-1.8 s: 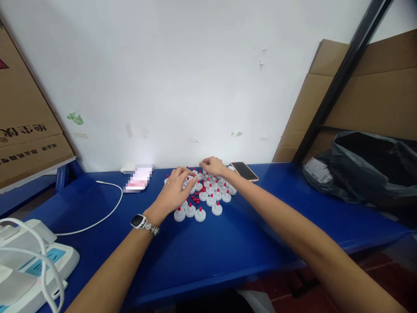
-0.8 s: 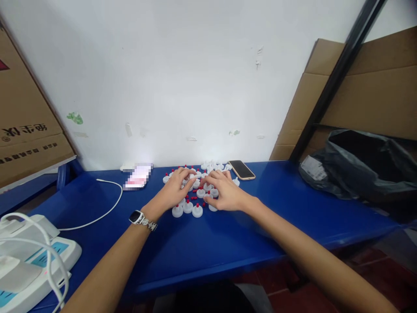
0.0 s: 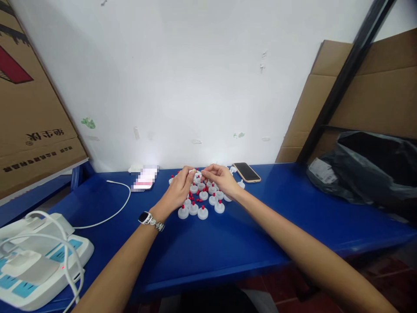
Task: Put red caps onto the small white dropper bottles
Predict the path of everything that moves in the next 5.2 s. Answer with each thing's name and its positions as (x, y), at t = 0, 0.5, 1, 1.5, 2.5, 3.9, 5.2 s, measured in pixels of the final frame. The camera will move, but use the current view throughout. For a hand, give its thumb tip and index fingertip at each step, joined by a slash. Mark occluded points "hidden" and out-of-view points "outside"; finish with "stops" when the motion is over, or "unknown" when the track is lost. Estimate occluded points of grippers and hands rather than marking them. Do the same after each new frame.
small white dropper bottle: hidden hidden hidden hidden (209, 164) (195, 175) (200, 175)
left hand: (195, 172)/(197, 176) (197, 169)/(200, 172) (191, 172)/(191, 166) (193, 174)/(193, 174) (199, 168)/(201, 169) (198, 177)/(198, 175) (205, 178)/(205, 175)
right hand: (202, 172)/(204, 174) (203, 168)/(207, 172) (205, 170)/(206, 172) (200, 172)/(198, 173) (210, 164)/(210, 163) (204, 182)/(207, 180) (204, 163)/(207, 169)

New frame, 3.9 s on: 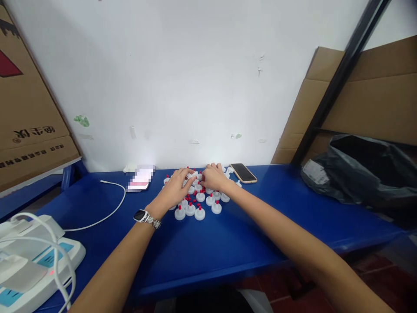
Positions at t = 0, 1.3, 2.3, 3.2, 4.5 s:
left hand: (196, 177)/(195, 175) (202, 179)/(202, 176) (194, 168)/(196, 167) (193, 172)/(195, 175) (197, 177)/(198, 179)
right hand: (201, 183)/(205, 181) (202, 164)/(205, 169) (198, 165)/(202, 170) (203, 173)/(203, 174) (204, 175)/(203, 174)

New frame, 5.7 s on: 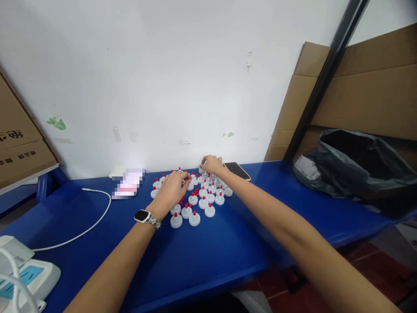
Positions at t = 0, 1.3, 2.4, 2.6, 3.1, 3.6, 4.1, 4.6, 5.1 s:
small white dropper bottle: (202, 167) (188, 181) (188, 173) (188, 173) (188, 175) (185, 173) (171, 180) hidden hidden
left hand: (190, 180)/(192, 182) (191, 181)/(193, 182) (190, 174)/(193, 174) (187, 172)/(191, 172) (190, 172)/(190, 175) (180, 169)/(188, 177) (172, 178)/(176, 179) (177, 184)/(183, 182) (192, 174)/(195, 176)
right hand: (203, 166)/(203, 166) (199, 195)/(200, 195) (195, 167)/(198, 174) (194, 166)/(197, 177) (195, 167)/(195, 181) (189, 167)/(193, 182) (183, 182)/(185, 183) (195, 170)/(193, 173) (205, 164)/(205, 164)

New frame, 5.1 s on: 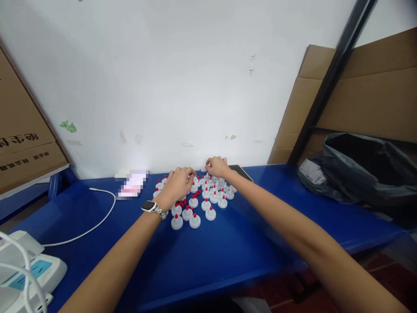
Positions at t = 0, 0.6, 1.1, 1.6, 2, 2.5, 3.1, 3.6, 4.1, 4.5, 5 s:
small white dropper bottle: (208, 164) (187, 177) (182, 181) (183, 182) (183, 181) (185, 182) (185, 182) (190, 182) (190, 180) (192, 179) (175, 181)
left hand: (193, 176)/(196, 178) (191, 183)/(189, 174) (186, 182)/(186, 180) (187, 182)/(186, 181) (187, 183)/(187, 181) (188, 184)/(187, 182) (188, 184)/(188, 182) (193, 184)/(194, 180) (192, 183)/(194, 180) (192, 181)/(196, 181) (178, 180)/(179, 184)
right hand: (207, 167)/(206, 166) (191, 169)/(192, 173) (193, 197)/(192, 199) (190, 190)/(191, 192) (190, 189)/(189, 187) (197, 199)/(199, 201) (195, 192)/(195, 193) (194, 173)/(197, 176) (196, 173)/(199, 182) (194, 174)/(197, 186) (193, 165)/(193, 166)

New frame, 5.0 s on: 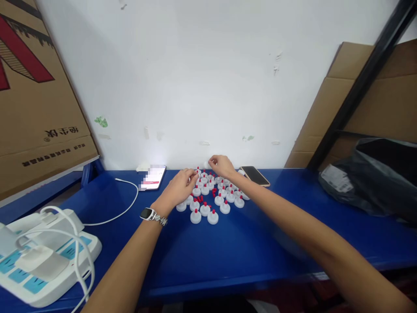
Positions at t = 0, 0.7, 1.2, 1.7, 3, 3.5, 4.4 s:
small white dropper bottle: hidden (226, 169) (216, 169) (205, 178) (213, 173) (212, 185) hidden
left hand: (198, 175)/(198, 179) (210, 180)/(208, 186) (212, 178)/(210, 171) (207, 181)/(206, 176) (218, 177)/(220, 169) (206, 178)/(206, 182) (212, 178)/(212, 181)
right hand: (211, 162)/(210, 164) (227, 167)/(226, 169) (219, 166)/(218, 168) (212, 194)/(217, 193) (222, 168)/(220, 178) (213, 190)/(214, 191) (228, 166)/(225, 164)

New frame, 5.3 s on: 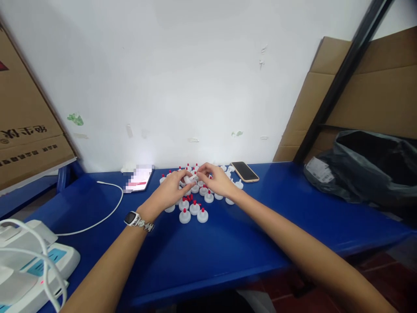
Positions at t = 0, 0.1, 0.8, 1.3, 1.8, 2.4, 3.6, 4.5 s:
small white dropper bottle: (192, 178) (190, 180) (192, 183) (195, 176) (199, 177) (216, 194) hidden hidden
small white dropper bottle: hidden hidden hidden hidden hidden hidden (214, 176) (189, 179)
left hand: (196, 182)/(195, 179) (194, 184)/(194, 179) (197, 188)/(196, 183) (198, 180)/(197, 179) (201, 181)/(201, 181) (211, 185)/(213, 184) (217, 182)/(216, 174) (191, 182)/(192, 176)
right hand: (197, 177)/(196, 177) (197, 184)/(197, 183) (200, 187)/(202, 185) (201, 169)/(204, 175) (203, 169)/(207, 180) (218, 190)/(225, 196) (222, 171)/(221, 174) (197, 182)/(198, 183)

